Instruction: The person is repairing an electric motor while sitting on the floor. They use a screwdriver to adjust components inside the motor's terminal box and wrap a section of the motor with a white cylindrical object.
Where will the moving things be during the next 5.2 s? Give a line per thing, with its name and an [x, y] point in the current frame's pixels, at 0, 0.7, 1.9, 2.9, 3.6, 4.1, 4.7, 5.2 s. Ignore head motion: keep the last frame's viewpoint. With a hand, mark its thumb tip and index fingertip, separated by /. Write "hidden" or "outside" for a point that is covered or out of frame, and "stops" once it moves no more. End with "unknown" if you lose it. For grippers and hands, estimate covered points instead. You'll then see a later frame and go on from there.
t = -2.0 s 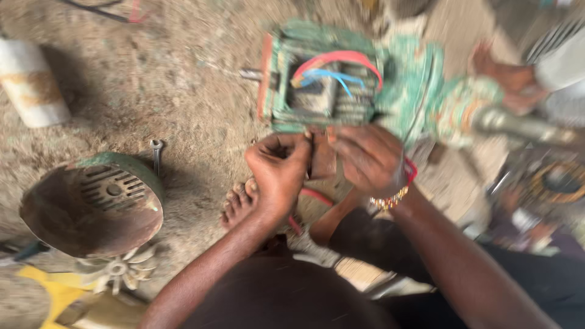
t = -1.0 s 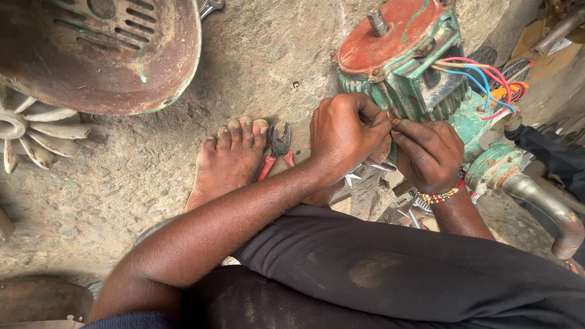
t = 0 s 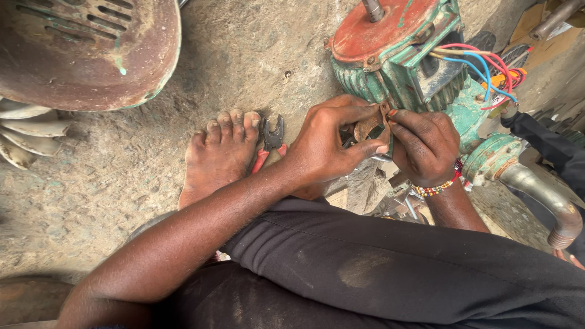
left hand: [384, 151]/[377, 109] [381, 146]/[369, 116] [377, 147]/[360, 145] [381, 144]/[380, 108] [379, 147]/[379, 112] [380, 145]/[378, 116] [380, 146]/[379, 112] [386, 145]/[386, 114]
right hand: [388, 127]/[394, 124] [403, 127]/[398, 126] [403, 126]/[402, 128] [395, 121]/[395, 127] stops

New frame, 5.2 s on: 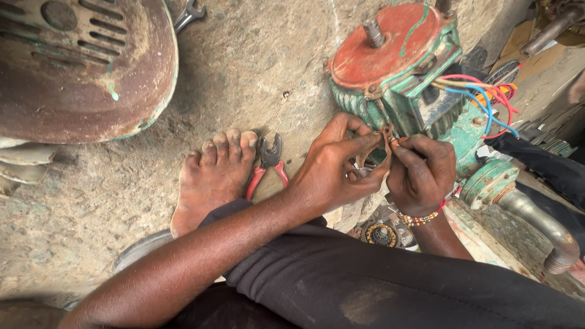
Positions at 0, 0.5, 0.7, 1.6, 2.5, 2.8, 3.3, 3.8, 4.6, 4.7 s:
left hand: [385, 172]/[384, 140] [381, 170]/[382, 140] [381, 172]/[382, 135] [380, 173]/[381, 146] [371, 162]/[379, 117] [370, 166]/[386, 127] [372, 166]/[382, 123] [369, 163]/[376, 123] [367, 160]/[374, 121] [365, 162]/[373, 121]
right hand: [394, 145]/[397, 148] [394, 147]/[395, 147] [392, 146]/[395, 147] [396, 149]/[395, 142] [382, 160]/[392, 158] [372, 162]/[380, 157] [383, 158]/[391, 157] [388, 145]/[395, 144] [384, 144]/[395, 146] [384, 144]/[396, 146]

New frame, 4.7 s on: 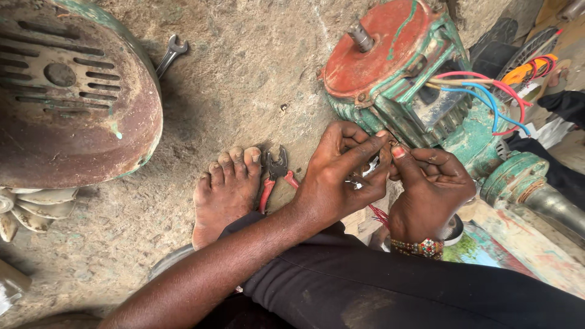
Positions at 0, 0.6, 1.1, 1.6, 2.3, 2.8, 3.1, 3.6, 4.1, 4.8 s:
left hand: [380, 173]/[384, 133] [372, 171]/[375, 131] [372, 175]/[373, 134] [372, 176]/[370, 132] [377, 178]/[372, 132] [378, 184]/[380, 139] [388, 203]/[392, 173] [438, 216]/[436, 188] [417, 174]/[440, 160] [484, 188]/[493, 182]
right hand: [400, 150]/[414, 151] [392, 148]/[406, 149] [389, 147]/[400, 148] [388, 152]/[394, 146] [391, 148]/[398, 146] [398, 154]/[406, 158] [394, 165]/[399, 168] [418, 156]/[414, 159] [455, 194]/[441, 183] [444, 305]/[440, 294]

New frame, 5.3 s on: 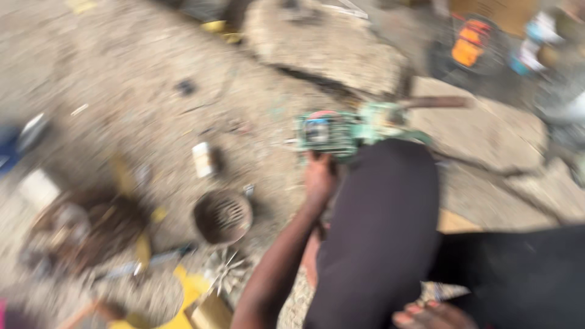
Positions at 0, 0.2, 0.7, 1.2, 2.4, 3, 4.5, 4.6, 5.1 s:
rusty metal clamp bracket: hidden hidden hidden hidden hidden [265, 192] [258, 215] stops
left hand: [331, 166]/[331, 157] [324, 170]/[319, 165] [328, 168]/[322, 162] [332, 173]/[327, 166] [327, 167]/[322, 163] [292, 184]/[286, 176] [309, 320]/[310, 301] [311, 321]/[310, 307] outside/[313, 328]

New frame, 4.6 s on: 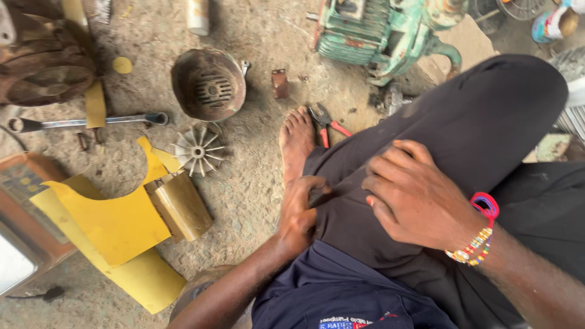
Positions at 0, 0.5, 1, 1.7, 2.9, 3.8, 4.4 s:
rusty metal clamp bracket: [280, 84] [280, 84] [280, 84] [284, 69] [348, 45] [337, 36] [335, 45]
yellow screwdriver: hidden hidden [312, 100] [336, 86] [383, 63] [377, 62] [378, 64]
small metal screw: [303, 79] [303, 79] [303, 79] [303, 79] hidden [357, 45] [355, 48]
left hand: [317, 217]/[318, 203] [325, 229]/[318, 224] [283, 133]/[287, 124] [285, 84]/[274, 72] [357, 56]/[355, 59] [347, 49]/[343, 50] [359, 64]/[345, 53]
right hand: [369, 201]/[369, 189] [373, 193]/[373, 184] [435, 94]/[430, 74] [324, 89]/[323, 82] [370, 59]/[373, 58] [369, 53]/[364, 47] [368, 55]/[364, 50]

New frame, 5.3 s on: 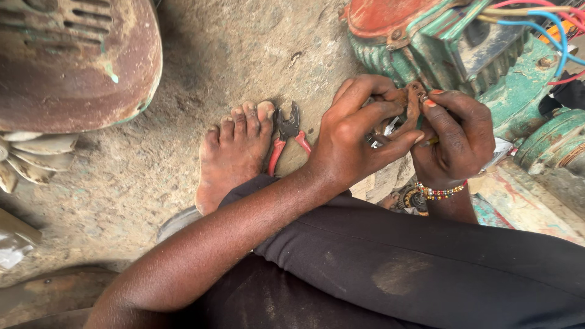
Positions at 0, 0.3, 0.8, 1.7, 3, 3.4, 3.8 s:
yellow screwdriver: [432, 140] [445, 137] [447, 134] [436, 143] [438, 130] [430, 130] [434, 133]
small metal screw: [423, 98] [418, 96] [415, 96] [412, 98] [411, 96] [408, 96] [406, 97]
left hand: [416, 136]/[402, 108] [413, 136]/[399, 106] [411, 136]/[399, 104] [411, 136]/[398, 104] [411, 136]/[397, 105] [413, 143]/[395, 106] [414, 150]/[394, 111]
right hand: [414, 113]/[428, 104] [431, 111]/[429, 98] [432, 105]/[431, 101] [418, 106]/[432, 113] [422, 102]/[430, 95] [421, 105]/[427, 98] [416, 109]/[428, 100]

